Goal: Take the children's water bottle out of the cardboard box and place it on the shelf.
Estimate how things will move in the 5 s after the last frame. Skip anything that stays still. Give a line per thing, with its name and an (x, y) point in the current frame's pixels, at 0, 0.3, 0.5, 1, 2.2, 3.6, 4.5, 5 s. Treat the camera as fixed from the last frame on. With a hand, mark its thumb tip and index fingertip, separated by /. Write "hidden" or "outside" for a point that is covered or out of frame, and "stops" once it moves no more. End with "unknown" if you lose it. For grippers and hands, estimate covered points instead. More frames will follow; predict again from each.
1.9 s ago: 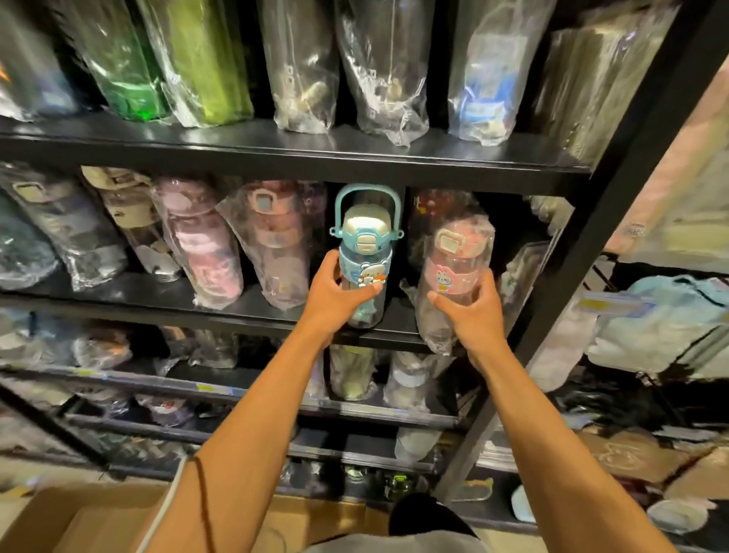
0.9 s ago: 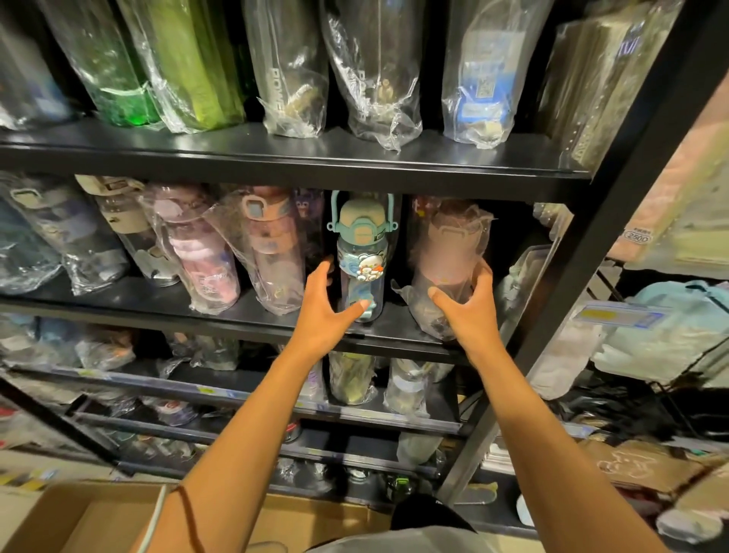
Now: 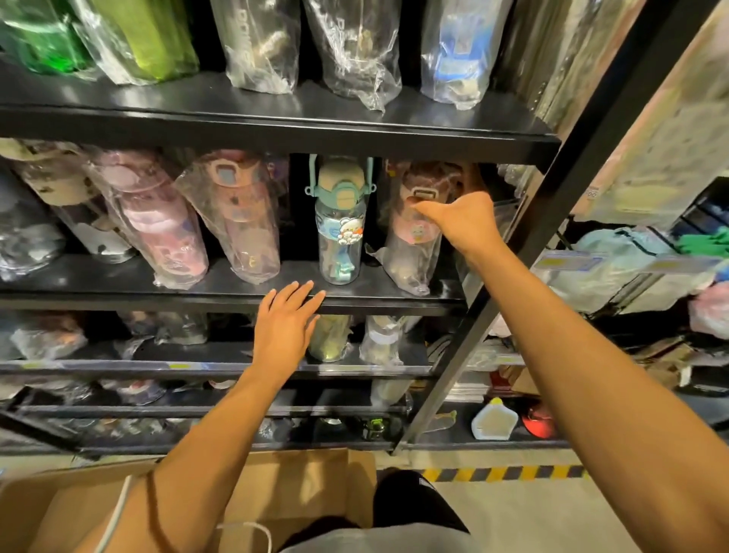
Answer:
bagged pink children's bottle with cartoon band: (417, 228) (416, 227) (419, 225) (420, 244) stops
bagged bright pink bottle: (157, 217) (157, 217) (157, 217) (157, 217) (158, 213) (172, 215) stops
left hand: (312, 316)/(318, 293) (308, 319)/(317, 295) (309, 319)/(317, 292) (274, 336)/(275, 300) (177, 270)/(139, 227) (251, 326)/(257, 290) (108, 358)/(119, 317) (10, 333)/(34, 289)
right hand: (412, 204)/(449, 222) (422, 206)/(434, 207) (425, 204)/(435, 199) (431, 220)/(463, 196) (243, 272)/(283, 241) (326, 270)/(353, 247) (228, 313)/(242, 293) (76, 243)/(127, 237)

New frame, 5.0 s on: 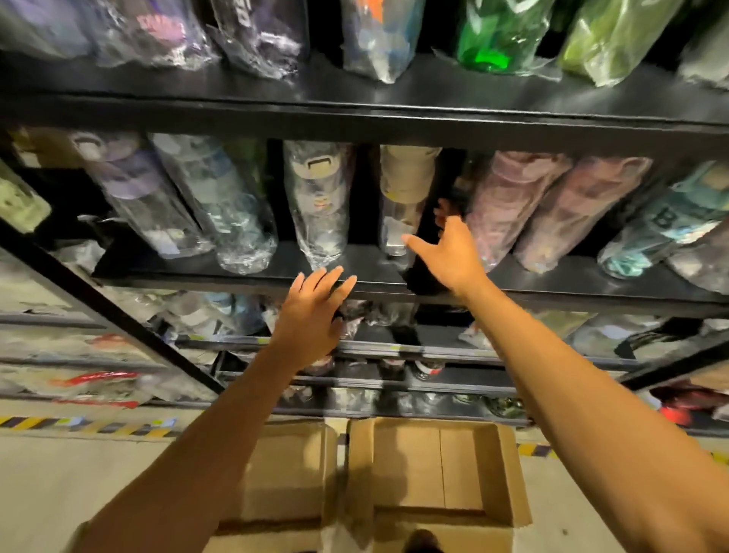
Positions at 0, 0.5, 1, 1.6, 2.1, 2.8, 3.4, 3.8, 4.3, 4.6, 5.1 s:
bagged gray bottle with cream latch: (319, 203) (319, 203) (319, 203) (319, 203) (315, 204) (317, 209) (313, 219) stops
left hand: (335, 323)/(348, 282) (332, 320)/(348, 282) (328, 326)/(349, 283) (269, 311)/(285, 279) (260, 327)/(280, 281) (256, 323)/(272, 283) (192, 350)/(191, 308) (24, 258)/(31, 201) outside (3, 166)/outside outside/(16, 89)
right hand: (401, 240)/(430, 232) (390, 232)/(412, 233) (387, 236)/(417, 232) (342, 278)/(364, 252) (301, 225)/(329, 244) (299, 242)/(339, 225) (309, 359)/(336, 317) (219, 306)/(253, 247) outside outside outside

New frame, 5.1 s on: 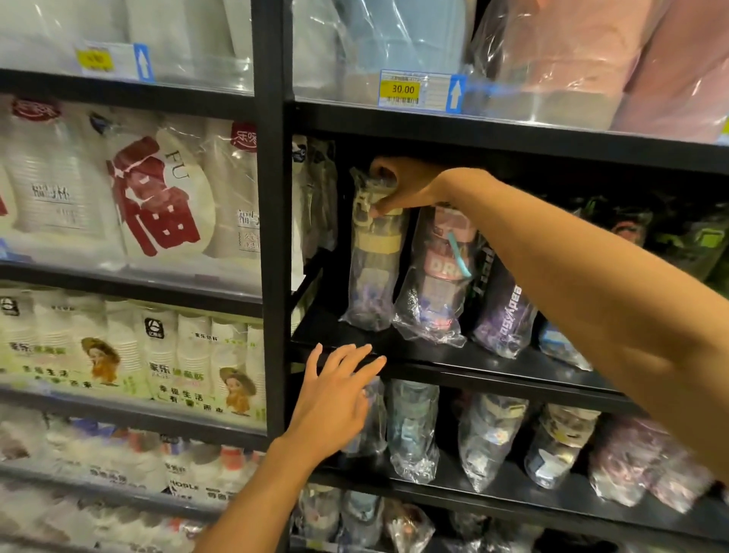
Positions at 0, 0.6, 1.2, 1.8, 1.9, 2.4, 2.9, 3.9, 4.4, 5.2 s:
bagged dark Ready&Go bottle: (508, 306) (508, 306) (508, 306) (508, 306) (508, 306) (508, 306) (508, 306) (519, 281) (516, 277) (513, 275)
bagged bottle with orange TROPHY lettering: (566, 343) (566, 343) (566, 343) (566, 343) (566, 343) (566, 343) (566, 343) (566, 343) (566, 343) (663, 293)
left hand: (361, 392)/(381, 357) (359, 391)/(380, 355) (358, 392)/(380, 355) (369, 385)/(385, 349) (389, 387)/(405, 345) (402, 395)/(419, 357) (398, 393)/(418, 354) (475, 411)/(494, 362) (472, 412)/(494, 361) (535, 414)/(551, 365)
right hand: (372, 213)/(375, 178) (365, 207)/(369, 177) (362, 207)/(362, 177) (435, 213)/(440, 177) (452, 225)/(454, 199) (434, 239)/(446, 197) (440, 239)/(442, 203) (514, 256)/(514, 198) (513, 255)/(509, 200) (608, 260)/(598, 206)

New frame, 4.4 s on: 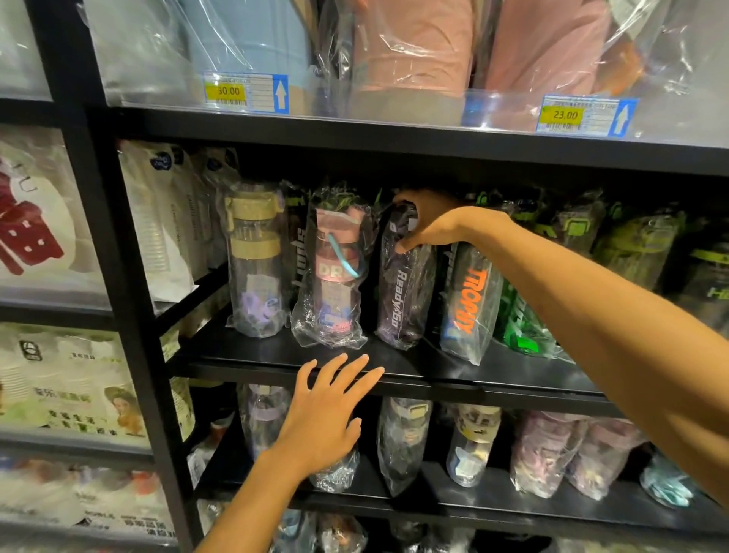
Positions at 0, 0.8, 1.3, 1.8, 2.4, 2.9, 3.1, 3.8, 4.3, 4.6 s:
bagged bottle with orange TROPHY lettering: (473, 296) (474, 282) stops
bagged sport bottle with bright green base: (535, 308) (535, 308) (535, 308) (535, 308) (535, 308) (545, 278) stops
bagged lime green bottle: (633, 251) (633, 251) (633, 251) (633, 251) (633, 251) (633, 251) (633, 251) (633, 251) (641, 288) (630, 288)
left hand: (359, 415)/(378, 361) (418, 413)/(431, 362) (426, 421)/(439, 371) (418, 429)/(435, 375) (525, 420)/(523, 376) (517, 424)/(522, 381) (518, 425)/(522, 383) (516, 425)/(521, 382) (596, 429)/(595, 381) (593, 429)/(592, 381)
right hand: (396, 253)/(397, 199) (478, 253)/(474, 200) (479, 252)/(473, 202) (549, 241)/(558, 211) (588, 246)/(581, 183) (557, 256)/(542, 206) (565, 251)/(551, 204) (564, 246)/(555, 183) (634, 259)/(624, 209) (631, 257)/(618, 211)

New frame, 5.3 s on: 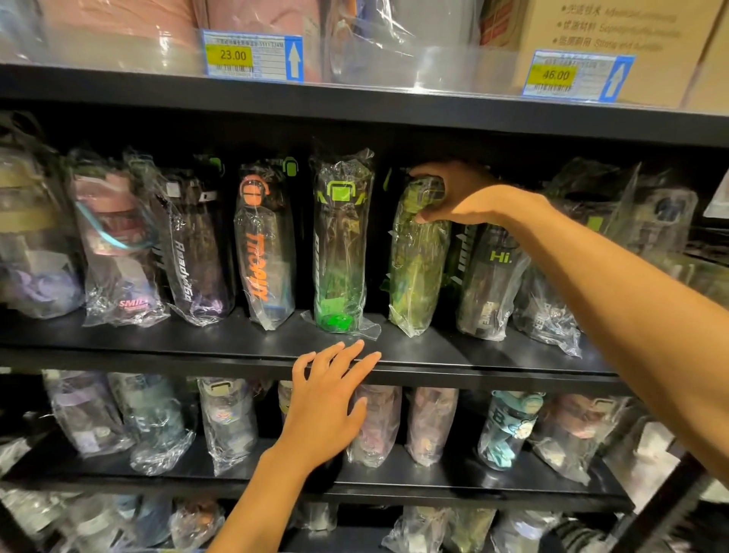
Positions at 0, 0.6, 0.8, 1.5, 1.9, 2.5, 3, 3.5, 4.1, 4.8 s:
bagged gray Hi bottle: (492, 274) (492, 274) (492, 274) (495, 260) stops
bagged gray Hi bottle: (554, 296) (554, 296) (554, 296) (554, 296) (554, 296) (554, 296) (575, 272) (584, 265) stops
bagged clear bottle with blue label: (657, 226) (657, 226) (657, 226) (657, 226) (657, 226) (657, 226) (657, 226) (657, 226) (657, 226) (671, 273)
left hand: (363, 399)/(374, 352) (364, 399)/(373, 352) (372, 395)/(377, 350) (449, 405)/(457, 358) (444, 407)/(455, 360) (470, 400)/(469, 362) (522, 401)/(524, 362) stops
right hand: (417, 220)/(412, 170) (422, 215)/(427, 156) (474, 208)/(476, 162) (490, 232)/(476, 184) (497, 220)/(490, 174) (575, 211)/(559, 197) (577, 242)/(558, 192) (667, 199)/(668, 169) (643, 242)/(710, 220) (608, 315)/(625, 299)

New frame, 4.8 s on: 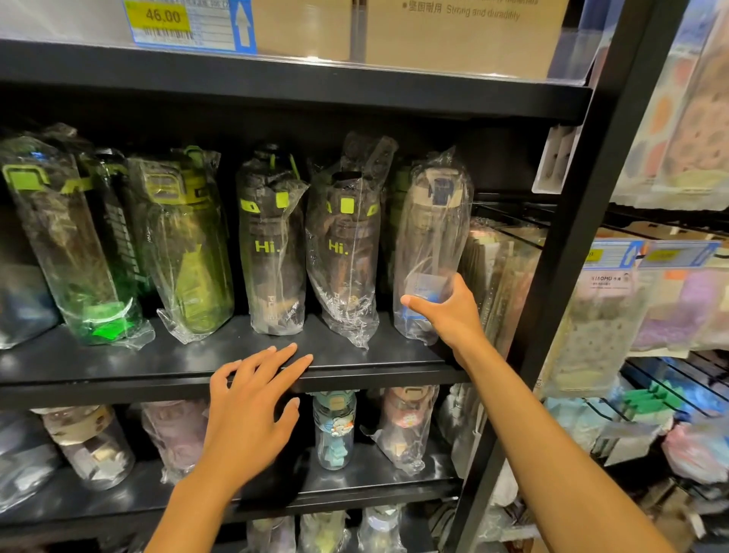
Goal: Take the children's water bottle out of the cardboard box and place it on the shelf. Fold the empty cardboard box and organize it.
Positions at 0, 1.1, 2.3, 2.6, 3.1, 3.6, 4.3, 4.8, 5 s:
left hand: (294, 402)/(305, 362) (180, 509)/(195, 451) unknown
right hand: (403, 299)/(427, 280) (376, 451)/(392, 408) unknown

